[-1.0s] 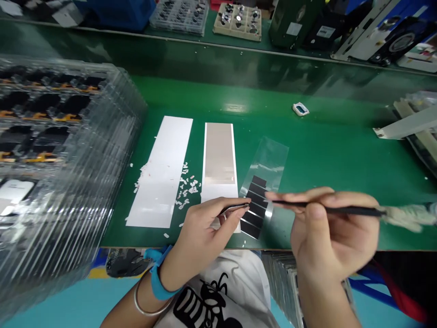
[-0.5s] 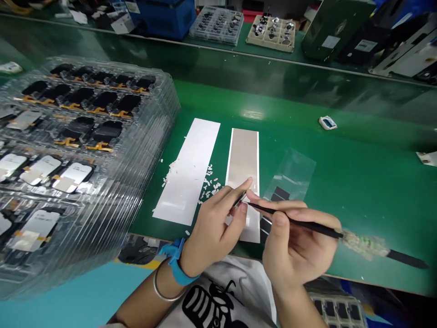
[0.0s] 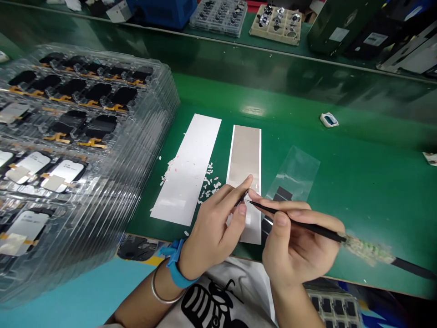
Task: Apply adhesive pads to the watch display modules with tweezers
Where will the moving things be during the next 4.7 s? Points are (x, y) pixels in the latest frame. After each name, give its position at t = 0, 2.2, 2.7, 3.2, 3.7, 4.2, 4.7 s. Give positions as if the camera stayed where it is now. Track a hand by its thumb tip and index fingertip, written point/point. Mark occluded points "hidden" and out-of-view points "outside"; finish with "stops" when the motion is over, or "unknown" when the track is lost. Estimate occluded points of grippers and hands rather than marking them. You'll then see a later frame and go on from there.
black tweezers with taped handle: (335, 236) hidden hidden (250, 207) (253, 221) (239, 218) (248, 179)
watch display module: (240, 199) (56, 117) (46, 118) (36, 118) stops
watch display module: (68, 124) (68, 124) (51, 100) (197, 202) (215, 197) (211, 194) (213, 190)
left hand: (243, 205)/(255, 175) (67, 117)/(72, 116) (15, 114)/(72, 103) (214, 203)/(204, 199) (227, 192)/(225, 193) (224, 190)/(226, 188) (218, 191)/(216, 190)

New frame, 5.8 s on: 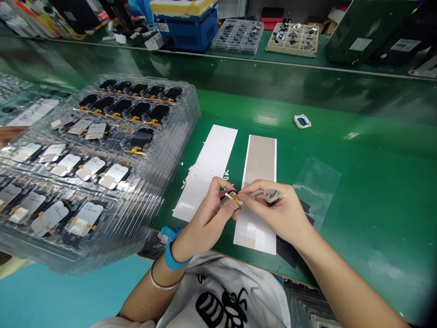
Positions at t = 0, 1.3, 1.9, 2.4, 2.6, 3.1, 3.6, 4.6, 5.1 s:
black tweezers with taped handle: (266, 195) (316, 259) (362, 257) (354, 253) (348, 247) (346, 246) (346, 244) (382, 219) (378, 218)
watch display module: (231, 197) (245, 236) (259, 218) (263, 216) (262, 217) (263, 218) (263, 217) (291, 237) (290, 236)
beige adhesive pad: (247, 241) (259, 247) (269, 223) (266, 220) (265, 222) (265, 223) (266, 222) hidden hidden
left hand: (234, 198)/(232, 196) (246, 238)/(250, 239) (261, 214)/(265, 215) (262, 212)/(267, 211) (262, 211)/(267, 212) (263, 211)/(266, 213) (263, 211)/(267, 214) (296, 239)/(296, 244) (293, 241)/(295, 242)
right hand: (238, 195)/(239, 199) (278, 247)/(279, 245) (321, 236)/(337, 244) (311, 230)/(326, 237) (311, 228)/(323, 233) (309, 227)/(321, 232) (309, 226)/(320, 232) (340, 209)/(353, 211) (338, 211)/(349, 213)

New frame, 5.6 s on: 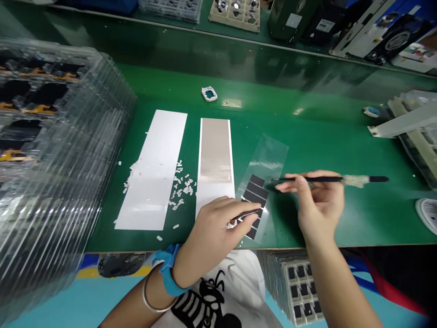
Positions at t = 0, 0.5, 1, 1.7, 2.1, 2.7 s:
black tweezers with taped handle: (329, 179) (313, 229) (290, 216) (287, 217) (288, 216) (287, 202)
watch display module: (246, 215) (213, 201) (208, 195) (209, 194) (210, 194) (211, 191)
left hand: (252, 214)/(259, 209) (215, 201)/(229, 171) (213, 201)/(221, 165) (212, 199)/(220, 165) (214, 198)/(220, 164) (216, 197)/(219, 161)
right hand: (296, 177)/(311, 176) (249, 213)/(272, 217) (238, 205)/(256, 206) (236, 205)/(253, 205) (238, 204)/(255, 205) (240, 196)/(255, 196)

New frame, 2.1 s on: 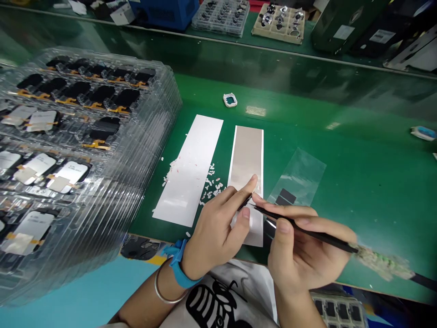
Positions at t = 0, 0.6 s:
black tweezers with taped handle: (343, 245) (340, 230)
right hand: (276, 219)/(302, 225) (279, 211)/(301, 215)

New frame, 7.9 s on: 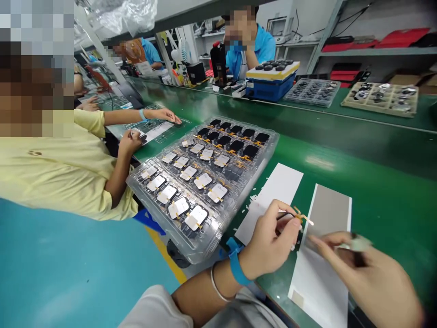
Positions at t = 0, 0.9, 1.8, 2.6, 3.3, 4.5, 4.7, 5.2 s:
black tweezers with taped handle: (358, 251) (374, 261) outside outside outside outside outside outside
watch display module: (288, 220) (302, 243) (306, 247) (308, 279) (316, 272) (312, 267) (320, 275) outside
beige adhesive pad: (297, 298) (297, 298) (297, 298) (307, 306) (335, 287) (315, 274) hidden hidden
left hand: (305, 225)/(299, 222) (314, 246)/(307, 246) (319, 255)/(317, 258) (319, 286)/(321, 288) (324, 265)/(318, 263) (328, 267)/(315, 262) (342, 285)/(325, 276) outside
right hand: (309, 243)/(315, 247) (320, 245)/(316, 253) (399, 252)/(364, 260) (331, 319)/(334, 318) outside outside outside outside

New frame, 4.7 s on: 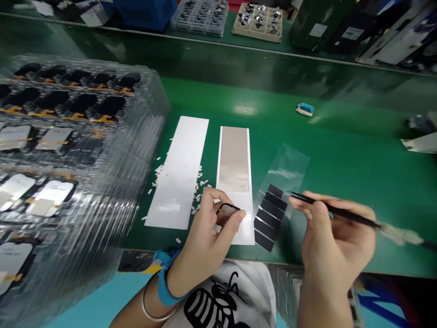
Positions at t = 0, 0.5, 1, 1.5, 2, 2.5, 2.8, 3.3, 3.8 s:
black tweezers with taped handle: (362, 220) (341, 198) (341, 198) (345, 196) (344, 199) (340, 249) (323, 248) (318, 246) (319, 248)
watch display module: (229, 210) (264, 225) (264, 225) (255, 226) (260, 228) (237, 214) (233, 210) stops
left hand: (240, 210)/(230, 210) (266, 228)/(271, 225) (265, 229)/(270, 224) (264, 227)/(272, 221) (268, 231)/(275, 224) (240, 213)/(256, 187) (237, 213)/(249, 181) stops
right hand: (310, 200)/(327, 205) (304, 191)/(314, 193) (306, 189)/(316, 193) (307, 189)/(318, 192) (308, 189)/(320, 192) (272, 227)/(296, 232) (262, 224)/(286, 230) (258, 221)/(281, 226) (258, 222)/(279, 227)

